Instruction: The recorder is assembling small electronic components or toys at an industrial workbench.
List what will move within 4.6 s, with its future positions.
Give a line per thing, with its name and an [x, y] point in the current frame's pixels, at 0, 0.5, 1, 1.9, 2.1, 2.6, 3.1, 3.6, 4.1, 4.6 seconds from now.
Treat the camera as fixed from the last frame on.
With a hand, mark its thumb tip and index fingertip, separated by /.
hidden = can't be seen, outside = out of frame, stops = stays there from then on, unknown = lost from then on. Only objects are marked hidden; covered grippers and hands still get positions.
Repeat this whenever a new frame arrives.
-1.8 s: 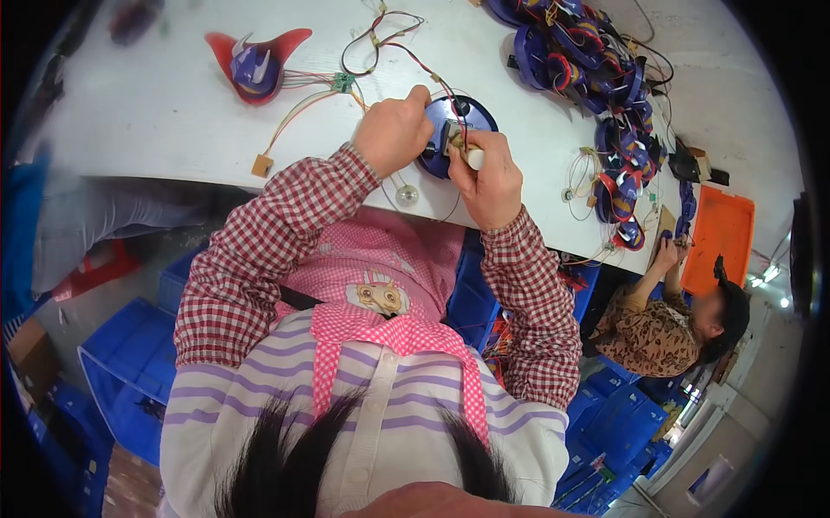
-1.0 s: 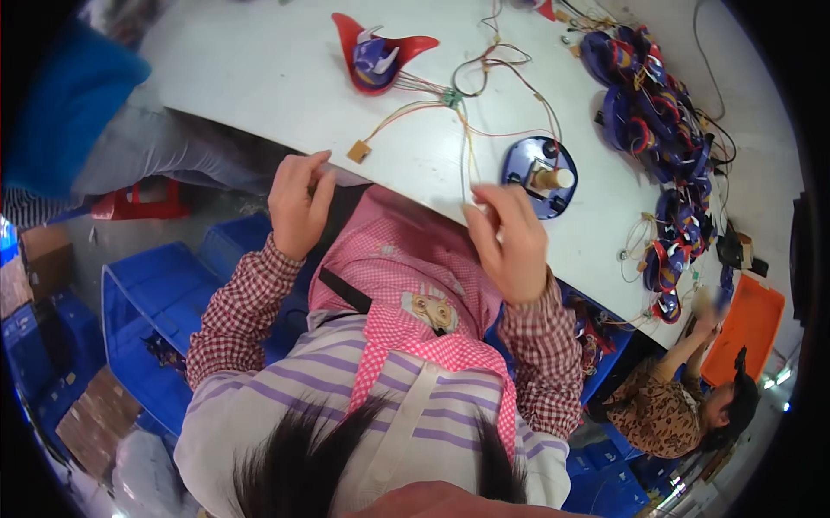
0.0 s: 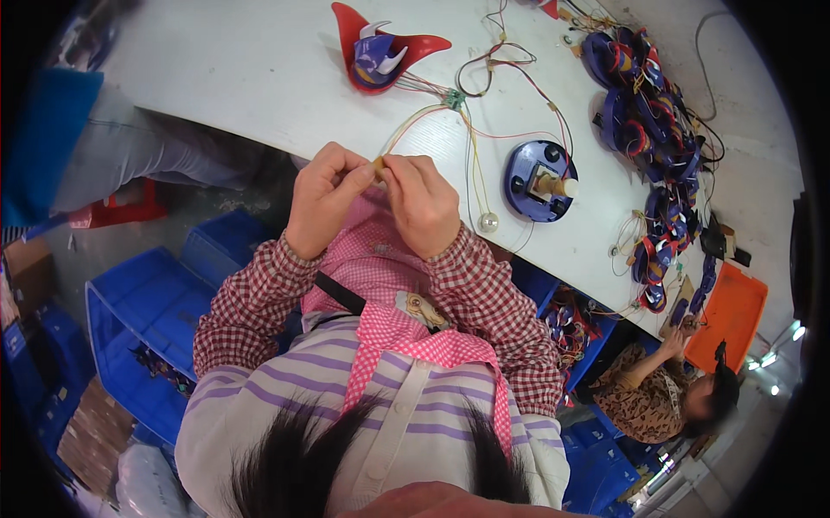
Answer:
small brown wired switch board: [379, 164] [344, 170] [344, 170] [344, 170] [344, 170] [344, 170] [332, 163] [417, 210] [411, 191] [400, 179]
green circuit board with wires: [454, 100] [451, 106] [439, 111] [435, 111] [437, 107] [434, 108] [435, 107] [448, 108] stops
small round silver speaker: [488, 223] hidden hidden [412, 190] [426, 190] [428, 180] [441, 206] stops
left hand: [367, 174]/[367, 176] [331, 186]/[327, 180] [485, 236]/[494, 224] [420, 201]/[424, 181] [432, 199]/[436, 181] [434, 192]/[438, 172] [332, 155]/[329, 136] [397, 188]/[397, 184] [398, 179]/[396, 175] [390, 166]/[392, 165]
right hand: [386, 173]/[387, 156] [451, 110]/[460, 98] [435, 116]/[443, 116] [430, 115]/[438, 115] [432, 113]/[439, 114] [434, 110]/[441, 107] [440, 105]/[449, 98] [420, 214]/[420, 200] [420, 199]/[417, 189] [404, 189]/[412, 183]

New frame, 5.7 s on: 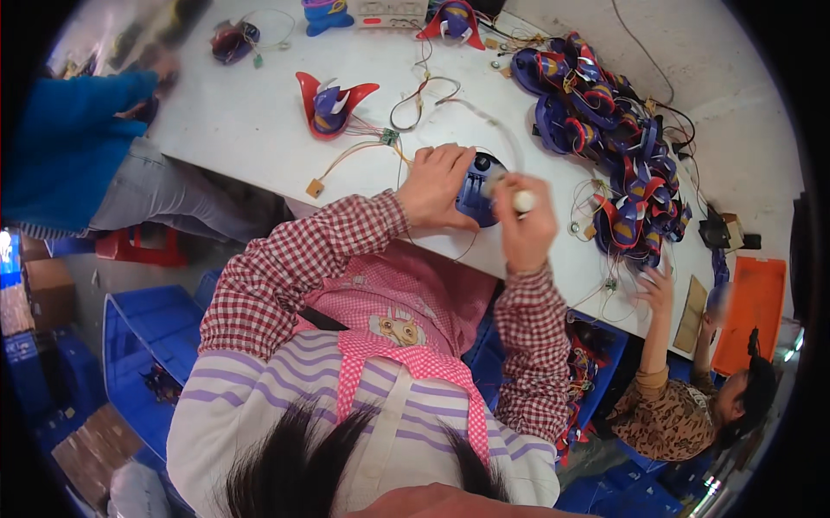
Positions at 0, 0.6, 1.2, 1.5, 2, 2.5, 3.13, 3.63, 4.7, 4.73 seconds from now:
wired test probe with white-capped handle: [511, 196] [545, 179] [545, 179] [545, 179] [545, 179] [545, 179] [545, 179] [545, 179] hidden hidden
purple horned toy head with red collar: [331, 106] [339, 104] [424, 138] [481, 180] [348, 99] [242, 32] [239, 43] stops
round purple toy base: [477, 189] [498, 183] [473, 190] [476, 207] [364, 114] [249, 54] [257, 41] [257, 41] hidden hidden
green circuit board with wires: [389, 136] [389, 136] [490, 163] hidden hidden hidden hidden hidden hidden hidden
purple horned toy head with red collar: hidden hidden hidden hidden hidden [592, 69] [592, 69] [594, 65] outside outside
round purple toy base: hidden hidden hidden hidden hidden hidden hidden hidden [571, 223] [540, 231]
green circuit board with wires: hidden hidden hidden hidden hidden hidden hidden hidden [471, 110] [432, 129]
left hand: [471, 222]/[476, 151] [354, 128]/[321, 91] [425, 166]/[418, 122] [475, 207]/[476, 161] [361, 128]/[344, 81] [241, 49]/[227, 43] [542, 102]/[549, 82] [618, 116]/[600, 78] [520, 32]/outside [466, 63]/outside
right hand: [500, 187]/[509, 180] [428, 158]/[441, 128] [478, 175]/[482, 161] [488, 197]/[501, 179] [389, 126]/[411, 86] [471, 239]/[479, 224] [627, 207]/[623, 201] [596, 128]/[596, 121] [590, 282]/[606, 268] [568, 281]/[580, 265]

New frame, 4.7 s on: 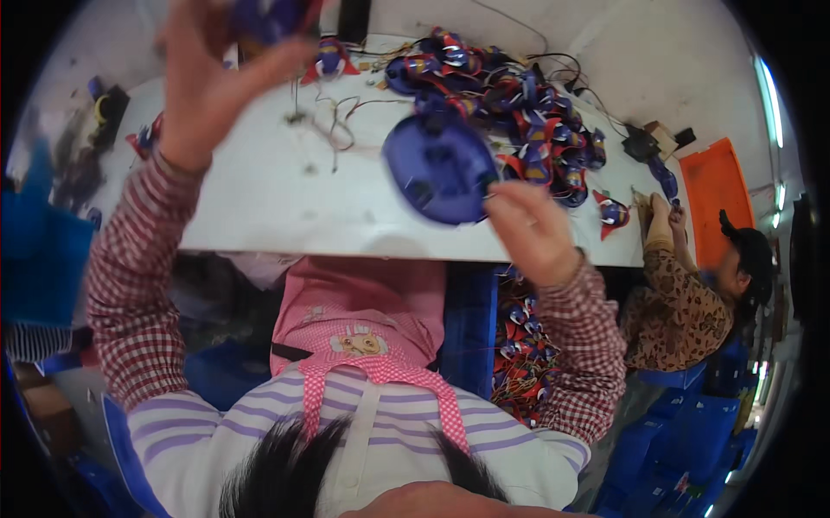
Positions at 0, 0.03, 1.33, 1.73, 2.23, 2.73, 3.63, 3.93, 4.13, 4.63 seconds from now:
wired test probe with white-capped handle: hidden hidden [435, 151] [374, 171] [369, 183] [369, 183] [359, 187] stops
purple horned toy head with red collar: [275, 16] [274, 43] [241, 162] stops
round purple toy base: [441, 168] [420, 189] [366, 189] [369, 189] [374, 190] [372, 194] [357, 192] stops
small brown wired switch board: hidden hidden [314, 175] [314, 175] [314, 175] [314, 175] [296, 251] [304, 256] stops
green circuit board with wires: [296, 118] [285, 146] [248, 216] stops
left hand: [301, 49]/outside [286, 88]/[250, 17] [331, 203]/[317, 183] [345, 185]/[336, 176] [346, 187]/[340, 178] [345, 186]/[340, 174] [289, 251]/[292, 238] [267, 247]/[263, 228] [251, 226]/[244, 211] [255, 218]/[251, 209]
right hand: [493, 212]/[496, 190] [473, 221]/[473, 201] [428, 152]/[439, 140] [378, 176]/[382, 161] [372, 195]/[373, 173] [365, 194]/[371, 181] [305, 244]/[299, 241] [310, 248]/[305, 247] stops

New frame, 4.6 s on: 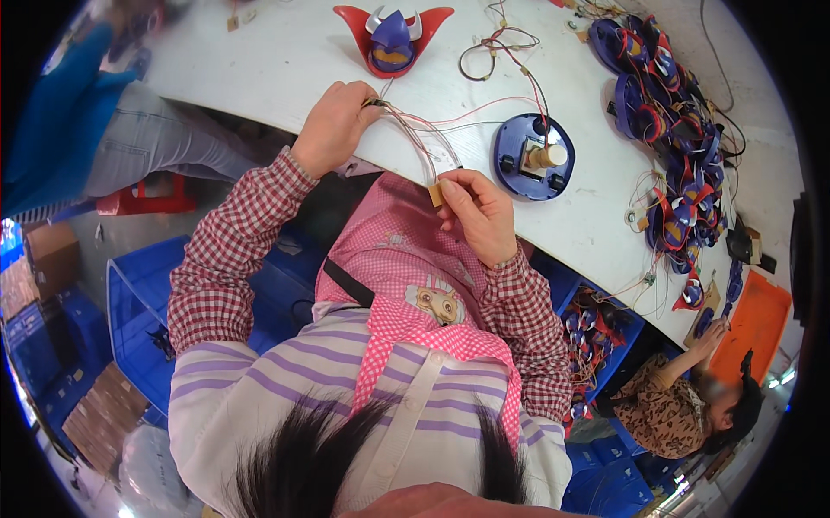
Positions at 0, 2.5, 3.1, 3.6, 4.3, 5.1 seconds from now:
small brown wired switch board: [436, 196] [439, 192] [438, 187] [403, 190] [401, 192] [400, 211]
green circuit board with wires: [372, 104] [384, 102] [371, 109] [371, 109] [371, 109] [388, 110]
left hand: [379, 110]/[377, 96] [381, 113]/[385, 100] [361, 173]/[356, 156] [395, 191]/[399, 192] [396, 195]/[395, 200] [400, 213]/[397, 217]
right hand: [448, 186]/[438, 178] [449, 180]/[440, 173] [450, 178]/[440, 169] [414, 198]/[412, 182] [411, 205]/[408, 189] [391, 121]/[385, 105]

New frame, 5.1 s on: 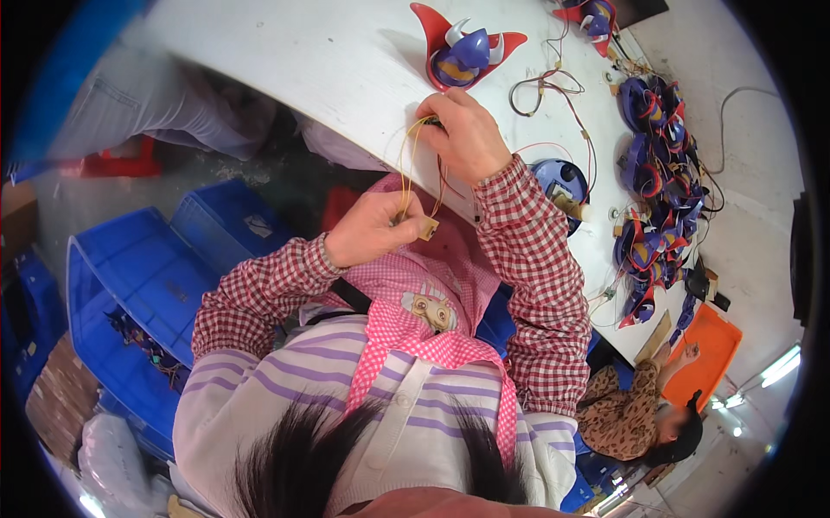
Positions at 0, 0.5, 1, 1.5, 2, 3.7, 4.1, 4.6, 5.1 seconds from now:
small brown wired switch board: [427, 228] [432, 224] [437, 221] [439, 218] [446, 217] [456, 209] [455, 204] [464, 182] [522, 129]
left hand: [422, 228]/[418, 231] [428, 225]/[423, 228] [434, 221]/[429, 224] [436, 219]/[430, 224] [441, 216]/[440, 221] [455, 202]/[453, 209] [452, 197]/[452, 205] [461, 169]/[453, 180] [490, 173]/[468, 135]
right hand: [427, 130]/[423, 111] [430, 124]/[425, 115] [428, 126]/[423, 112] [440, 122]/[438, 104] [460, 236]/[462, 225] [465, 225]/[470, 216] [466, 221]/[470, 212] [475, 207]/[485, 192] [555, 204]/[579, 187]

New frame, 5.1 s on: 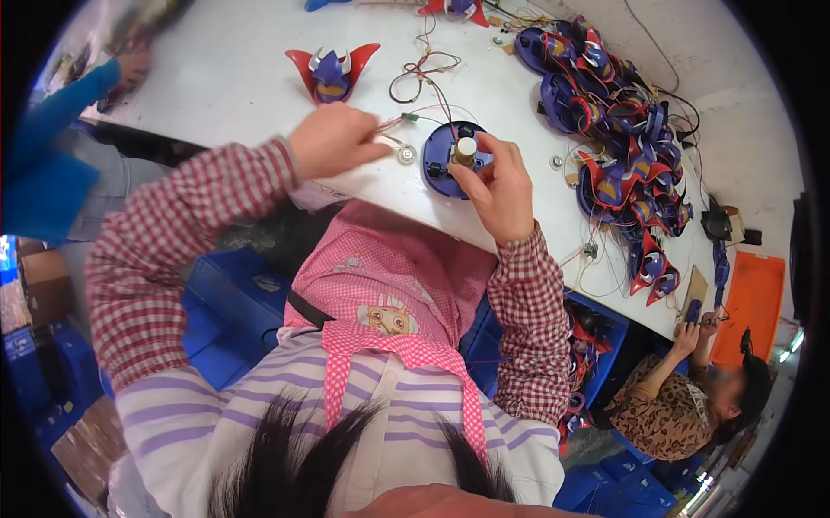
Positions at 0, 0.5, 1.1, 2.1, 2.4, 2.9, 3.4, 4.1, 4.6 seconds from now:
wired test probe with white-capped handle: [464, 153] [467, 166] [524, 134] stops
purple horned toy head with red collar: [331, 75] [331, 75] [334, 78] [462, 153] [423, 133] [223, 27] [243, 6] stops
round purple toy base: [455, 159] [467, 150] [462, 165] [464, 174] [429, 151] [235, 39] [257, 6] stops
green circuit board with wires: [316, 135] [316, 135] [316, 135] [316, 135] [373, 203] [234, 77] hidden hidden hidden
purple horned toy head with red collar: [607, 186] [607, 186] [607, 186] [607, 186] [607, 186] [607, 186] [607, 186] [604, 174] [537, 222]
round purple toy base: hidden hidden hidden [598, 191] [598, 191] [598, 191] [598, 191] [613, 201] [622, 214]
left hand: [386, 160]/[366, 139] [458, 193]/[451, 119] [339, 92]/[302, 72] [449, 175]/[449, 128] [413, 165]/[423, 121] [234, 25]/[233, 27] outside [607, 195]/[589, 150] [525, 266]/[536, 170]
right hand: [459, 165]/[476, 140] [455, 165]/[462, 151] [522, 119]/[546, 107] [497, 165]/[508, 161] [455, 137]/[471, 120] [369, 185]/[377, 168] [573, 243]/[578, 233] [613, 196]/[612, 199] [646, 222]/[650, 229]

